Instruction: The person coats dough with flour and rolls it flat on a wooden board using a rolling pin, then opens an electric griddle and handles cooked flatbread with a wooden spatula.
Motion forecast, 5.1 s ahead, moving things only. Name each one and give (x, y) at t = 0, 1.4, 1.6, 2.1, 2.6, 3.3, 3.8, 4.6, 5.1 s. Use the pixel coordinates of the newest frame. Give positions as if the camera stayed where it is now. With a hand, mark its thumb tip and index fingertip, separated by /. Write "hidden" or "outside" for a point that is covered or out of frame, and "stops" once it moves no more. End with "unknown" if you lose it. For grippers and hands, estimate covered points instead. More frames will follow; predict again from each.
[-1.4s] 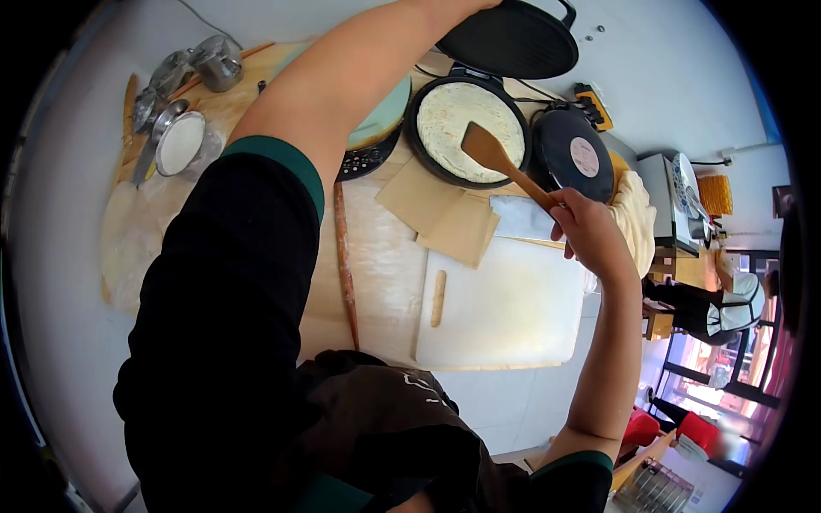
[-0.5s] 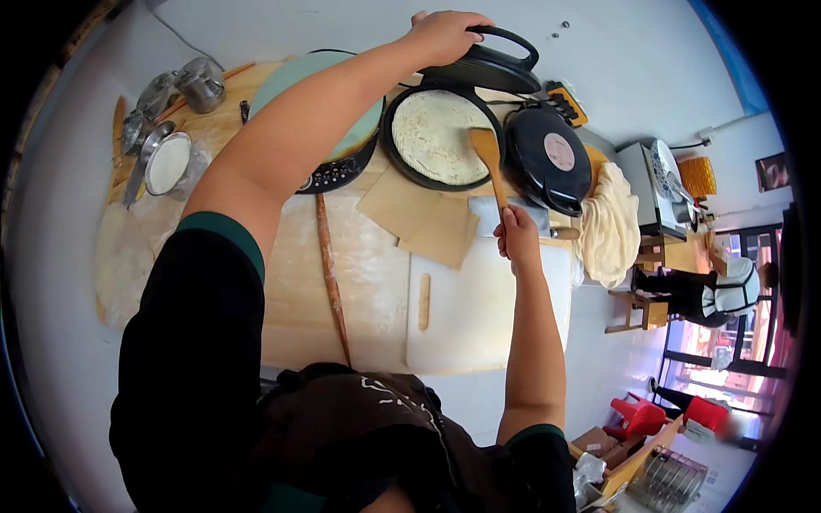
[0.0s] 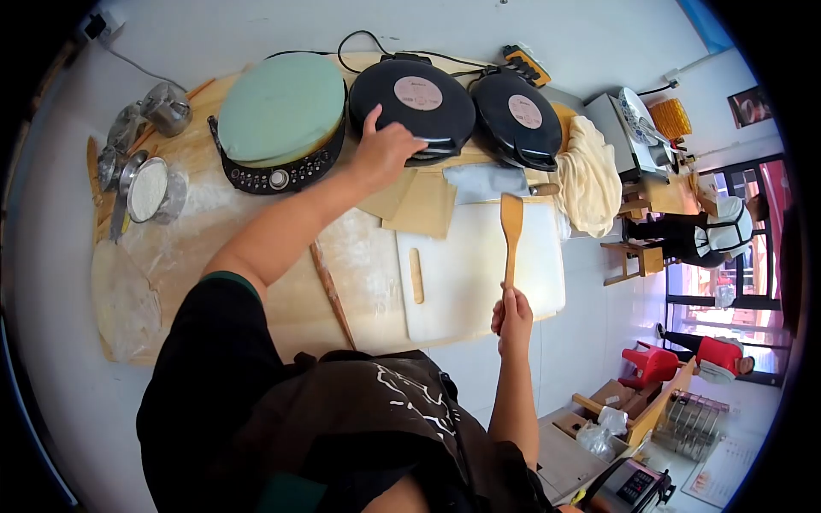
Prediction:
wooden spatula: (511, 250) (482, 268) stops
left hand: (406, 151)/(419, 143) (481, 409)/(475, 402) (455, 398)/(454, 386) (449, 405)/(448, 389) (407, 386)/(408, 379) (428, 379)/(424, 368) (442, 378)/(438, 361) (448, 351)/(449, 341) (682, 398)/(699, 383)
right hand: (509, 288)/(500, 285) (468, 480)/(466, 481) (446, 488)/(442, 489) outside unknown

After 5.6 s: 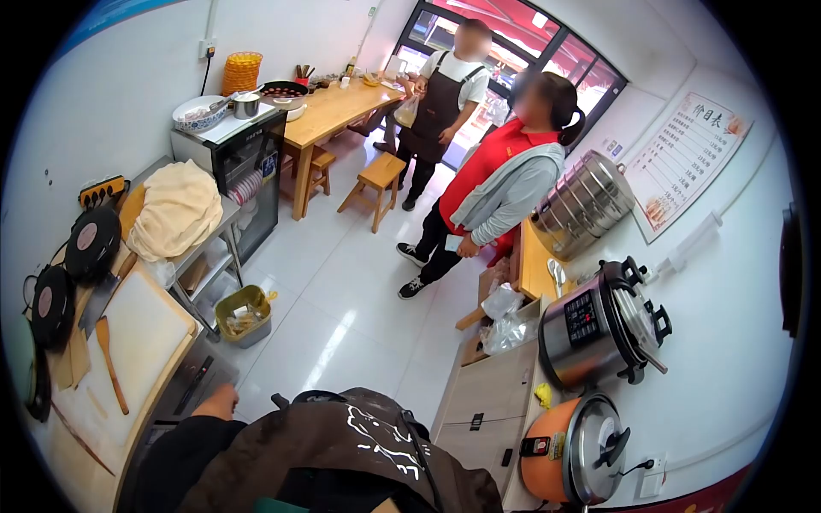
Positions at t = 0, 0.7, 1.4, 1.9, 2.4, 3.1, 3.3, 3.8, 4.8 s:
left hand: (232, 403)/(232, 402) (272, 381)/(266, 380) (251, 382)/(248, 377) (247, 377)/(233, 371) (249, 383)/(238, 379) (254, 489)/(247, 491) (251, 491)/(246, 495) (206, 489)/(205, 487) (216, 476)/(195, 470)
right hand: (425, 453)/(427, 450) (409, 439)/(409, 435) (401, 447)/(403, 445) (409, 443)/(410, 441) (400, 436)/(403, 434) (385, 420)/(386, 418) (383, 425)/(387, 422) (369, 479)/(371, 475) (420, 497)/(422, 497)

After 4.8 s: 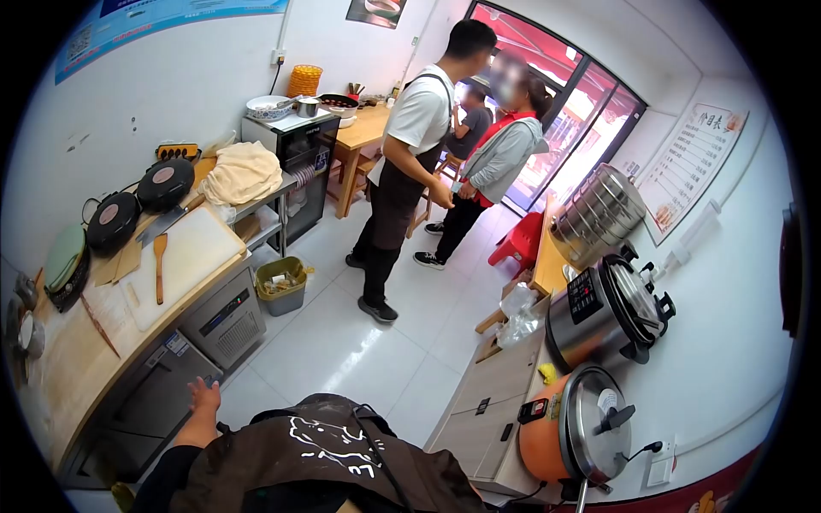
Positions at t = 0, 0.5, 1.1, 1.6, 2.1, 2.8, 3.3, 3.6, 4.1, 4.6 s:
left hand: (217, 384)/(198, 377) (234, 369)/(221, 358) (225, 431)/(221, 459) (132, 486)/(182, 497) (117, 483)/(130, 503) outside/(106, 509) unknown
right hand: (411, 456)/(413, 458) (390, 439)/(393, 438) (502, 501)/(499, 487) outside outside outside unknown

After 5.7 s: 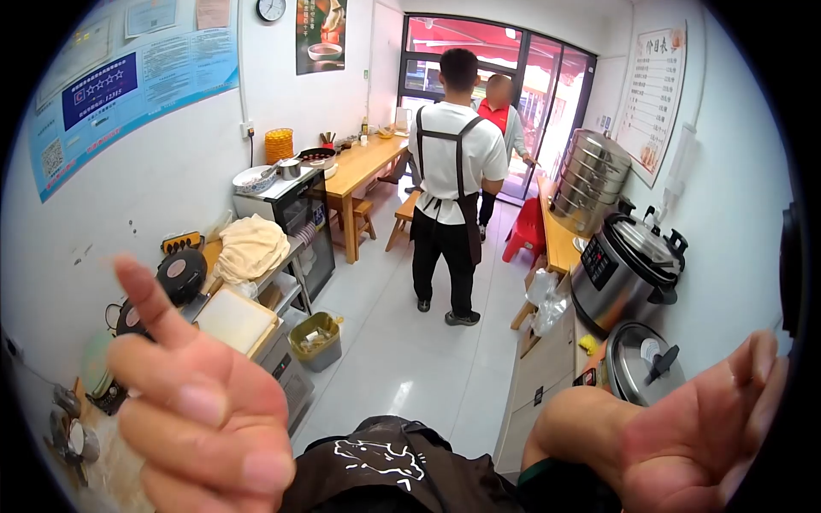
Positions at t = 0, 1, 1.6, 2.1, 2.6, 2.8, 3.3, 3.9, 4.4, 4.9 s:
left hand: (272, 509)/outside (321, 438)/(316, 433) (319, 441)/(315, 434) (300, 449)/(295, 446) (325, 419)/(315, 418) (338, 376)/(333, 383) (318, 409)/(315, 409) (187, 446)/(168, 438) (188, 405)/(172, 393) (165, 399)/(154, 393)

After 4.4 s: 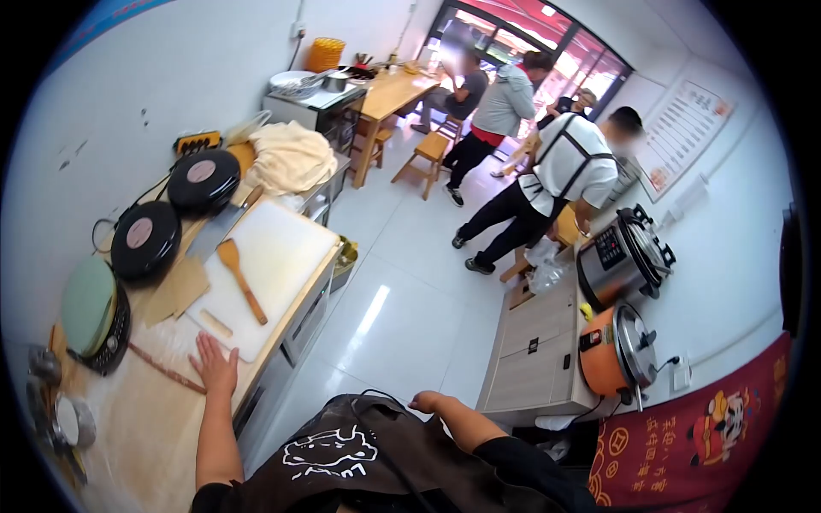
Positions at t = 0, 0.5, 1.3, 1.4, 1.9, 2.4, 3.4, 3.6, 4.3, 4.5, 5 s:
small piece of dough: hidden hidden hidden hidden hidden outside (135, 436) (141, 432) (134, 436) (141, 435) (150, 435)
left hand: (235, 351)/(207, 337) (195, 346)/(175, 339) (196, 358)/(176, 353) (200, 393)/(176, 387) outside unknown
right hand: (405, 406)/(414, 406) (422, 409)/(428, 409) (341, 377)/(336, 374) (324, 383)/(317, 381) (248, 420)/(244, 419) (142, 489)/(135, 493) (137, 427)/(141, 430) (142, 417)/(145, 423) (148, 433)/(129, 421) (156, 416)/(137, 404) (220, 381)/(208, 368)

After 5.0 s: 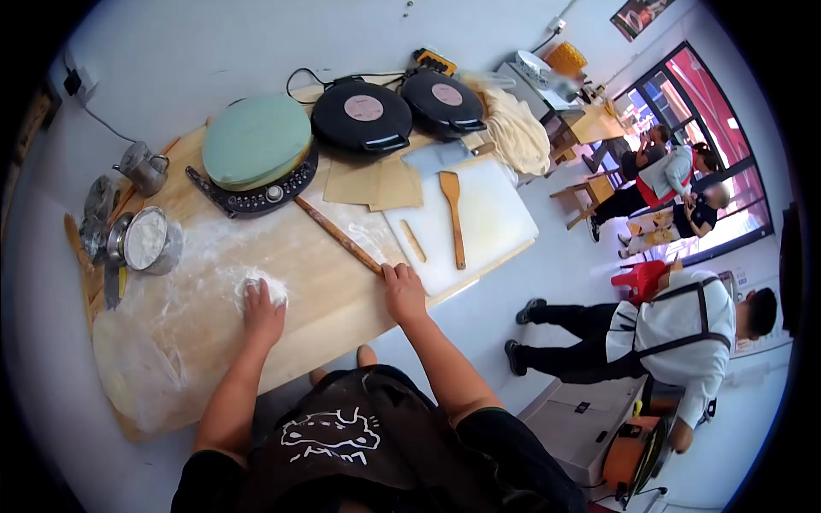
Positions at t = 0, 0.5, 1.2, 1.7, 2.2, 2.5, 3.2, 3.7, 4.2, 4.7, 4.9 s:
wooden rolling pin: (346, 241) (346, 241) (346, 241) (351, 281) (326, 300) (308, 369) (294, 335) (293, 319) (296, 313) (293, 313) (301, 375)
small piece of dough: (263, 292) (278, 306) (263, 325) (277, 354) (293, 356) (280, 361) (293, 356) (293, 349) (291, 341) (289, 339) (290, 355)
left hand: (282, 308)/(260, 281) (285, 333)/(285, 306) (268, 347)/(265, 318) (299, 363)/(281, 338) (337, 362)/(298, 345) (279, 373)/(252, 357) (260, 328)/(238, 310) (256, 315)/(238, 295) (256, 308)/(238, 289) (254, 297)/(237, 279) (269, 363)/(255, 340)
right hand: (391, 285)/(387, 267) (386, 299)/(385, 293) (366, 305)/(367, 298) (398, 317)/(392, 305) (384, 326)/(377, 313) (365, 352)/(352, 348) (337, 317)/(326, 291) (336, 305)/(325, 278) (341, 300)/(333, 272) (344, 307)/(337, 278) (355, 373)/(345, 341)

